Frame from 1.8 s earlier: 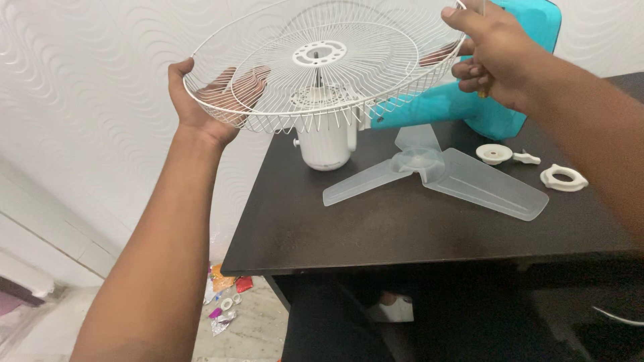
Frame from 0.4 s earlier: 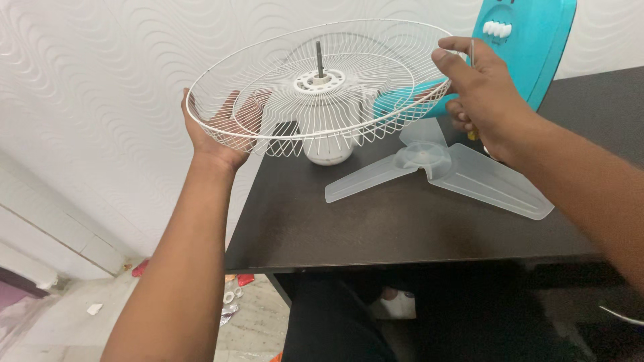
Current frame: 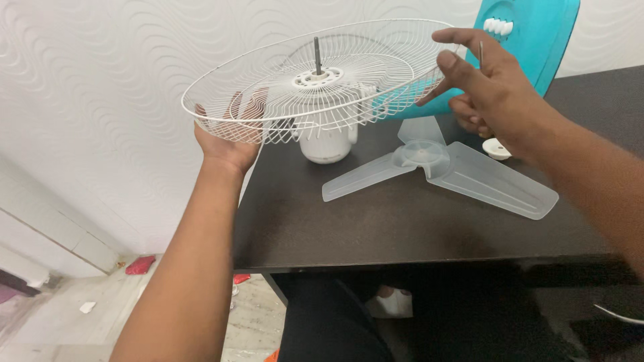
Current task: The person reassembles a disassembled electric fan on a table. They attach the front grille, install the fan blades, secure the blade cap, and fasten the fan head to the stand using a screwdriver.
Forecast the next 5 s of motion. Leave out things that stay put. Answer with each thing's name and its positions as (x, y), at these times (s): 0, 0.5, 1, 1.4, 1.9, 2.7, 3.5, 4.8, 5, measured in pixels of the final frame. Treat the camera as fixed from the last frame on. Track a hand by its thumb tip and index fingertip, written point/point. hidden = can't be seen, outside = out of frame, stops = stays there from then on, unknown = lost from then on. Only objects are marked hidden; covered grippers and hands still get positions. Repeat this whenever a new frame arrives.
white plastic lock ring: (576, 177) (576, 177) (576, 177) (576, 177) (576, 177) (576, 177) (576, 177) (569, 145) (558, 104)
yellow-handled screwdriver: (481, 62) (449, 77) (415, 94) (385, 107) (470, 61) hidden (597, 130) (591, 143) (595, 107)
left hand: (199, 107)/(241, 90) (316, 131)/(288, 94) (335, 136)/(297, 100) (336, 134)/(303, 103) (337, 137)/(304, 106) (337, 133)/(296, 102) (423, 165)/(404, 149) (516, 167)/(510, 144) (518, 162)/(514, 136)
right hand: (440, 63)/(441, 39) (421, 118)/(432, 99) (369, 131)/(389, 121) (352, 132)/(358, 74) (446, 104)/(436, 70) (471, 86)/(473, 46) (562, 154)/(576, 141) (552, 166)/(590, 131) (539, 130)/(575, 94)

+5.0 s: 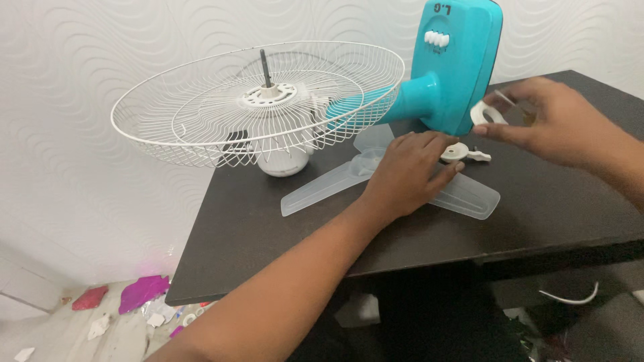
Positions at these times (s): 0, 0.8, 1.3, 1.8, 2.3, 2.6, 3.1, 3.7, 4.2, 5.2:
white plastic lock ring: (488, 115) (262, 48) (252, 71) (255, 88) (258, 89) stops
yellow-handled screwdriver: (523, 113) (292, 16) (273, 40) (279, 57) (287, 60) (289, 61) (289, 65) (293, 67) (294, 64) (295, 71)
left hand: (461, 167)/(456, 143) (245, 108)/(234, 72) (249, 117)/(243, 89) (250, 117)/(242, 89) (251, 110)/(243, 92) (254, 102)/(243, 93) (249, 93)/(243, 91) (255, 93)/(238, 88) (252, 88)/(239, 87) (245, 93)/(250, 91)
right hand: (479, 136)/(506, 101) (277, 69)/(273, 35) (270, 88)/(256, 64) (272, 103)/(263, 80) (277, 96)/(264, 81) (280, 94)/(264, 81) (277, 102)/(275, 86) (286, 102)/(283, 82) (286, 104)/(291, 81) (285, 107)/(283, 87)

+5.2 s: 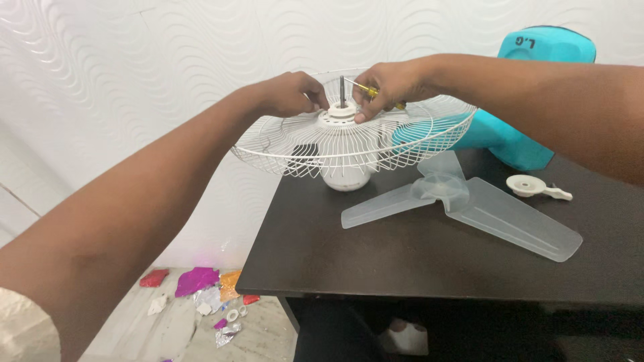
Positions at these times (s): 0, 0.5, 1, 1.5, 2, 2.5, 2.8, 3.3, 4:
right hand: (358, 125)/(357, 106) (362, 126)/(359, 108) (359, 129)/(371, 107) (363, 126)/(357, 103) (360, 129)/(363, 107) (361, 126)/(358, 105) (361, 127)/(355, 105) (359, 128)/(364, 109) (360, 126)/(367, 112)

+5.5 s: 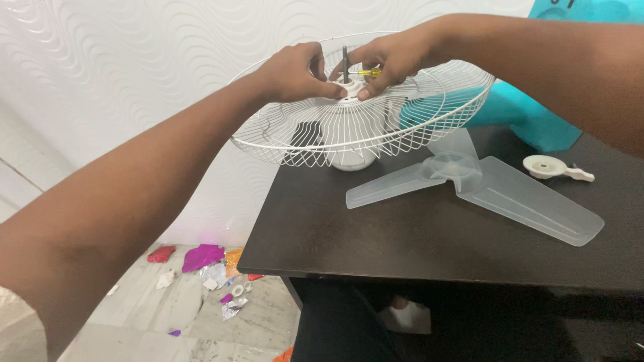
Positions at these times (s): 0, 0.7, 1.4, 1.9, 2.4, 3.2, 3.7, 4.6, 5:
yellow-handled screwdriver: (374, 72) (375, 68) (374, 65) (370, 66) (363, 63) (370, 60) stops
left hand: (337, 97)/(314, 78) (336, 90)/(316, 77) (330, 92)/(323, 54) (340, 94)/(322, 52) stops
right hand: (361, 105)/(338, 71) (363, 104)/(370, 83) (363, 103)/(357, 76) (360, 104)/(349, 71) (358, 102)/(345, 73) (360, 102)/(345, 78) (359, 104)/(352, 77) (359, 105)/(345, 74) (360, 104)/(367, 85)

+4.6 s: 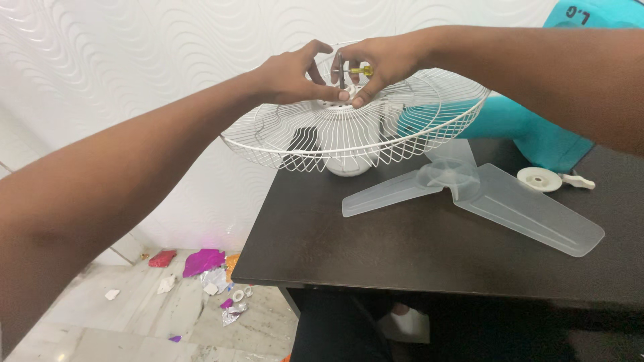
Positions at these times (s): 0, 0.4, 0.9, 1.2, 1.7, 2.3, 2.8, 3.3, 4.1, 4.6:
translucent three-blade fan propeller: (448, 176) (448, 176) (448, 176) (448, 176) (448, 176) (448, 176) (448, 176) (450, 184) (588, 157) outside
yellow-handled screwdriver: (367, 70) (370, 70) (370, 68) (368, 68) (370, 66) (428, 32) (603, 141) (567, 196) hidden hidden
left hand: (340, 100)/(323, 50) (344, 101)/(324, 53) (341, 103)/(326, 55) (333, 103)/(331, 56) (333, 96)/(335, 62) (330, 104)/(330, 70) (471, 114)/(469, 81) (447, 208)/(438, 164) (511, 184)/(544, 159) outside
right hand: (359, 111)/(345, 80) (360, 110)/(368, 91) (357, 110)/(360, 90) (356, 109)/(364, 92) (356, 104)/(366, 92) (403, 64)/(411, 50) (554, 152)/(561, 146) (553, 210)/(537, 191) (620, 205)/(610, 125) unknown

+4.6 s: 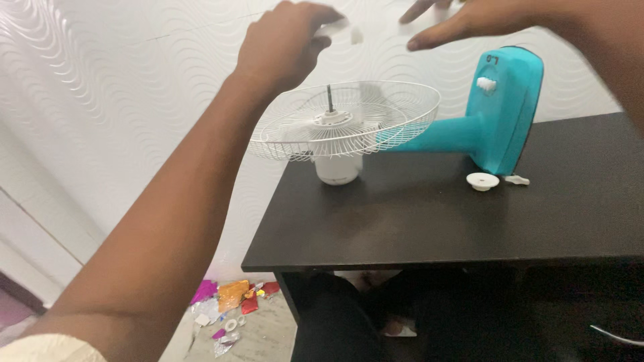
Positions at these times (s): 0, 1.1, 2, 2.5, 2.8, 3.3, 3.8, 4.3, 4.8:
translucent three-blade fan propeller: (357, 28) (323, 78) (322, 85) (325, 101) stops
round white blade cap: (482, 181) (482, 181) (482, 181) (482, 181) (482, 181) (482, 181) (482, 181) (477, 187) (459, 183)
yellow-handled screwdriver: hidden (393, 59) (394, 70) (392, 90) (391, 92) (450, 117) (516, 145) (520, 194) (504, 196)
left hand: (327, 41)/(336, 19) (297, 87)/(307, 73) (299, 92)/(308, 78) (300, 112)/(312, 96) (316, 82)/(305, 81) (301, 42)/(293, 59) (487, 197)/(489, 176) (472, 204)/(474, 184) (455, 186)/(448, 184)

